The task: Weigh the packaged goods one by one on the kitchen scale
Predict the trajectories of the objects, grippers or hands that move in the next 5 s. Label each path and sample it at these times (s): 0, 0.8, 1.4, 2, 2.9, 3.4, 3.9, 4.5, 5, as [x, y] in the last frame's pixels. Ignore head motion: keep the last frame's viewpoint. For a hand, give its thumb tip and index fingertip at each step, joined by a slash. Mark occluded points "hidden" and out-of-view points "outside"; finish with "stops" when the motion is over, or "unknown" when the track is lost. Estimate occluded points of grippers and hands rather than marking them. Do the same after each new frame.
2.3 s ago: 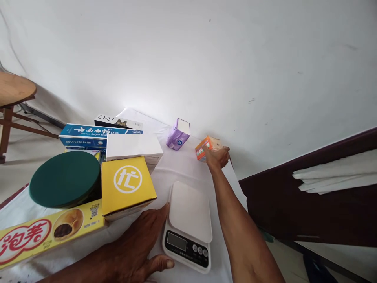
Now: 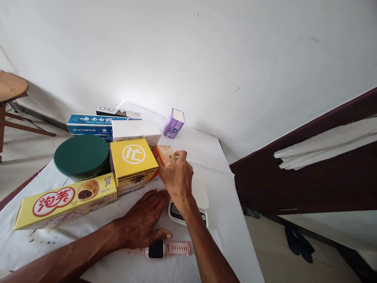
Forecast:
purple tissue pack: [173, 123] [174, 121] [208, 152] [207, 184] [198, 148] [174, 152] [176, 151] [208, 179] [206, 181]
left hand: [175, 241]/[177, 199] [171, 223]/[173, 190] [172, 238]/[174, 193] [173, 240]/[174, 194] [173, 247]/[173, 196] unknown
right hand: [158, 159]/[171, 156] [168, 118]/[185, 117] [208, 155]/[221, 148] [222, 197]/[252, 176] [181, 158]/[209, 153] [166, 176]/[189, 152] [162, 168]/[192, 149] [198, 186]/[217, 182] [199, 196]/[222, 183]

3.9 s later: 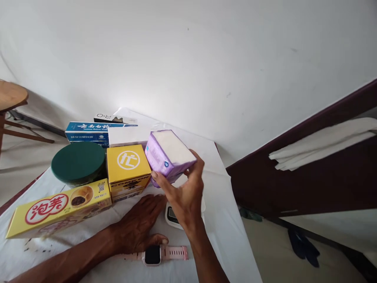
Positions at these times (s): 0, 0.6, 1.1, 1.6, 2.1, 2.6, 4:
orange tissue pack: [158, 166] [158, 166] [158, 166] [158, 166] [158, 166] [158, 166] [194, 182]
purple tissue pack: [168, 156] [201, 182] [200, 184] [198, 141] [189, 130] stops
right hand: [156, 172]/[185, 154] [192, 189]/[211, 185] [193, 199]/[217, 185] [194, 144]/[208, 145] [182, 133]/[195, 133] [155, 178]/[173, 157] [187, 193]/[217, 180]

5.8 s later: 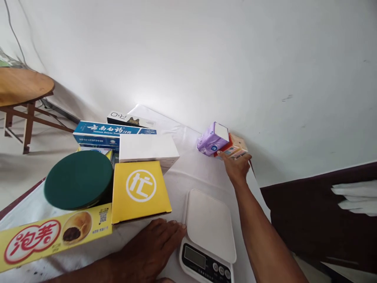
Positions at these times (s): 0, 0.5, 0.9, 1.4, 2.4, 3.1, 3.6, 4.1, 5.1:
yellow box with round white logo: [140, 191] [140, 191] [139, 196] [165, 214] [248, 229] [261, 175] [265, 155] [269, 159] [269, 159]

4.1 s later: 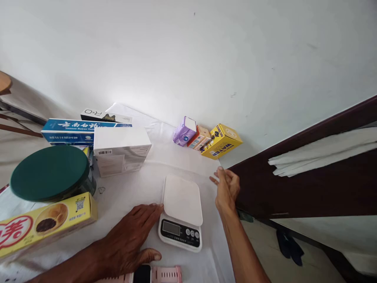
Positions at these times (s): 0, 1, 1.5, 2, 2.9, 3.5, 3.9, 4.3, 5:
long yellow cream puff box: [47, 225] [47, 225] [57, 220] [111, 224] [172, 205] [182, 143] [180, 140] stops
white box with barcode: [121, 149] [121, 149] [121, 149] [121, 149] [121, 149] [121, 149] [121, 149] [120, 150] [155, 148]
left hand: [158, 258]/[164, 210] [142, 265]/[143, 203] unknown
right hand: [220, 167]/[224, 169] [157, 209]/[171, 186] [71, 232]/[77, 203] [122, 260]/[135, 220] [184, 229]/[186, 208] [185, 148]/[191, 143] [183, 145]/[195, 140] [126, 157]/[135, 130] [159, 163]/[172, 133]

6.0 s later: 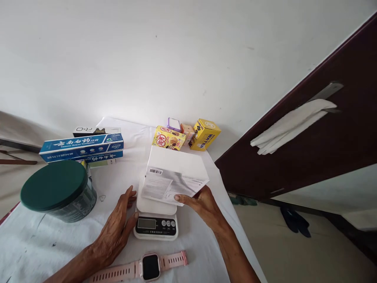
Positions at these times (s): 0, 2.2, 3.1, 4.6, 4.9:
white box with barcode: [174, 176] [209, 145] stops
green lidded canister: [59, 191] [116, 170] [168, 179] [181, 153] [181, 153]
white digital kitchen scale: [157, 212] [157, 212] [157, 212] [146, 207] [127, 209]
left hand: [134, 211]/[132, 187] [133, 216]/[136, 195] [134, 217]/[131, 190] [126, 212]/[121, 185] [104, 211]/[102, 187]
right hand: [177, 194]/[178, 173] [93, 194]/[125, 154] [157, 190]/[171, 173] [171, 186]/[167, 181] [147, 190]/[148, 182]

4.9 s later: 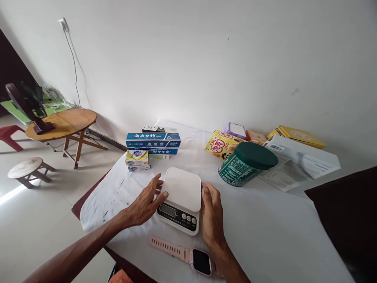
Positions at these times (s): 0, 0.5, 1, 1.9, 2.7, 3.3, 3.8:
blue toothpaste box: [153, 140] [153, 140] [145, 138] [184, 181] [201, 189] [314, 257] [260, 206]
left hand: [165, 192]/[162, 174] [168, 182]/[167, 169] [170, 173]/[171, 166] [163, 166]/[169, 163] [164, 167]/[168, 163] [164, 168]/[169, 165] [164, 171]/[173, 166]
right hand: [206, 188]/[203, 183] [205, 182]/[212, 172] [156, 146]/[154, 131] [190, 194]/[197, 180] [194, 203]/[200, 184] [293, 245]/[319, 249] [218, 183]/[228, 171]

